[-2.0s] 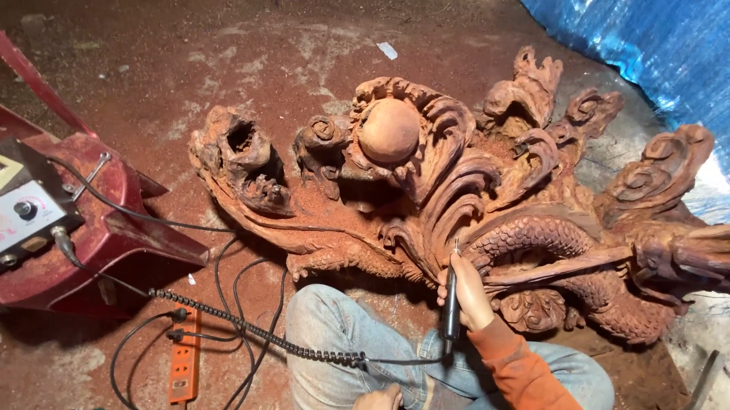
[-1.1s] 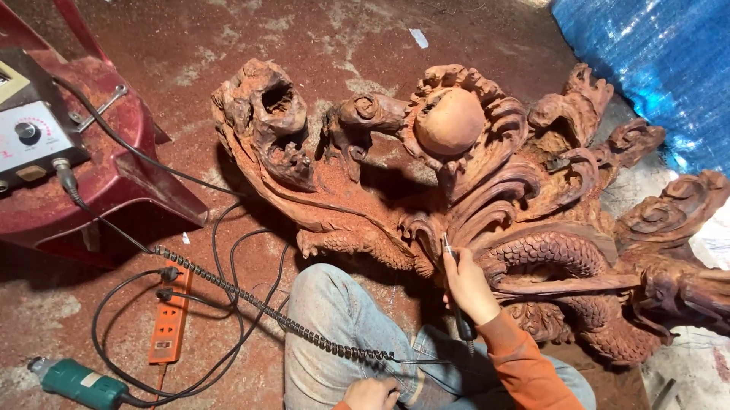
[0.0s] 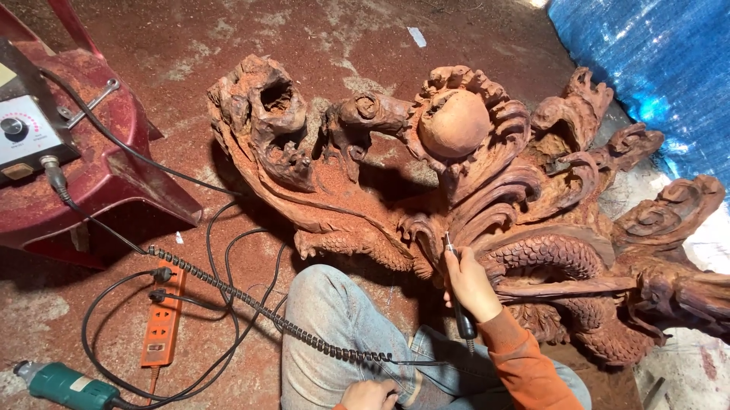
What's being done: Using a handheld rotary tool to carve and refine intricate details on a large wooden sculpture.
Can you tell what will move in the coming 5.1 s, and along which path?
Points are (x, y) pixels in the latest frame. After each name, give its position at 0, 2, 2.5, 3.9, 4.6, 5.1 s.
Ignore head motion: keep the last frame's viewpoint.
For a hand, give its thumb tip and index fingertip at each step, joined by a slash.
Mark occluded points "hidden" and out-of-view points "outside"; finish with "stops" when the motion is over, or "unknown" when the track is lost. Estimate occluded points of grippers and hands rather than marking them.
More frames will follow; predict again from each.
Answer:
black handheld rotary carving tool: (459, 296) (447, 348) (442, 344) (440, 337) (435, 347) (432, 355)
left hand: (391, 397)/(393, 391) (417, 403)/(425, 395) (412, 121)/(406, 124) (470, 124)/(498, 122) outside outside
right hand: (447, 253)/(450, 257) (452, 311)/(436, 306) stops

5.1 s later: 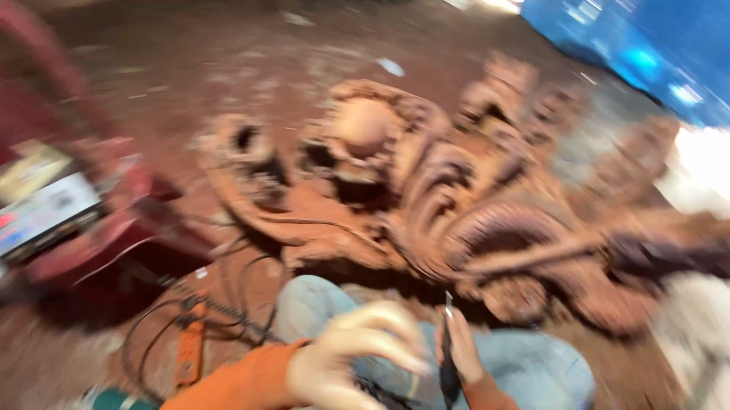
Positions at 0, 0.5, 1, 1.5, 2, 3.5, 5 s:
black handheld rotary carving tool: (447, 359) (467, 338) (466, 337) (453, 338) (453, 340) (451, 350) (453, 338)
left hand: outside/(416, 369) (269, 331)/(272, 301) (207, 321)/(201, 295) (207, 317)/(201, 292) (204, 308)/(193, 282) (83, 240)/(111, 218) unknown
right hand: (453, 319)/(439, 312) (480, 302)/(467, 295) (475, 301)/(466, 293) (456, 302)/(450, 293) (456, 304)/(452, 291) (458, 305)/(449, 294) (460, 302)/(456, 291)

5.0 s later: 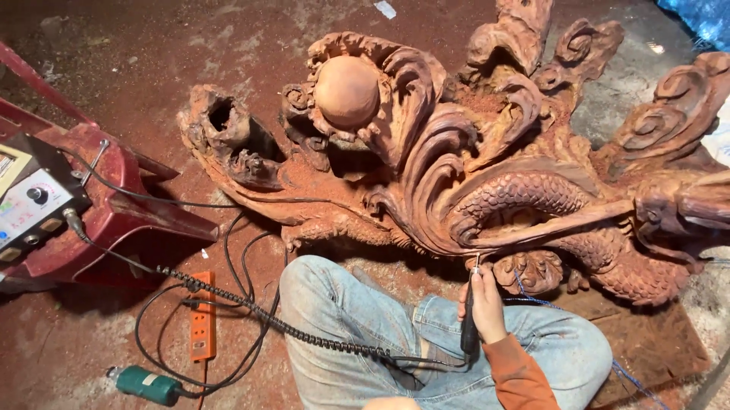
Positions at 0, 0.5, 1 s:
right hand: (476, 276)/(472, 264) (472, 273)/(464, 268) (462, 276)/(456, 267)

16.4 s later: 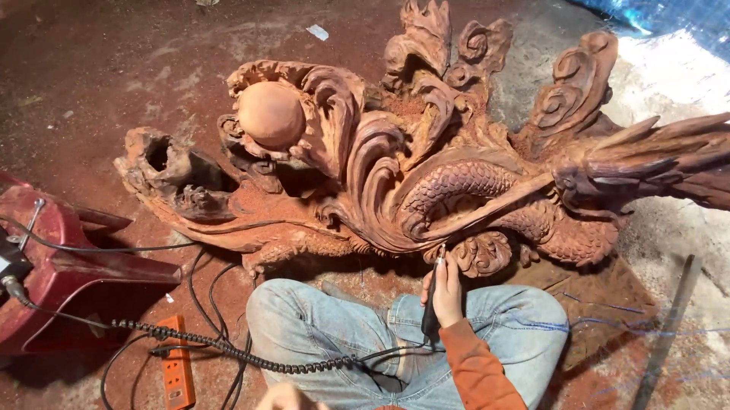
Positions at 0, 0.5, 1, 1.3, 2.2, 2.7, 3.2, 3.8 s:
black handheld rotary carving tool: (432, 298) (430, 298) (431, 299) (428, 303) (421, 307) stops
left hand: (302, 401)/(291, 409) outside/(349, 399) outside/(347, 401) outside/(346, 399) outside/(348, 400) outside/(349, 397) outside/(346, 398) outside/(342, 375)
right hand: (442, 265)/(443, 249) (442, 263)/(445, 247) (442, 265)/(444, 248) (436, 267)/(444, 248) (419, 273)/(443, 250) stops

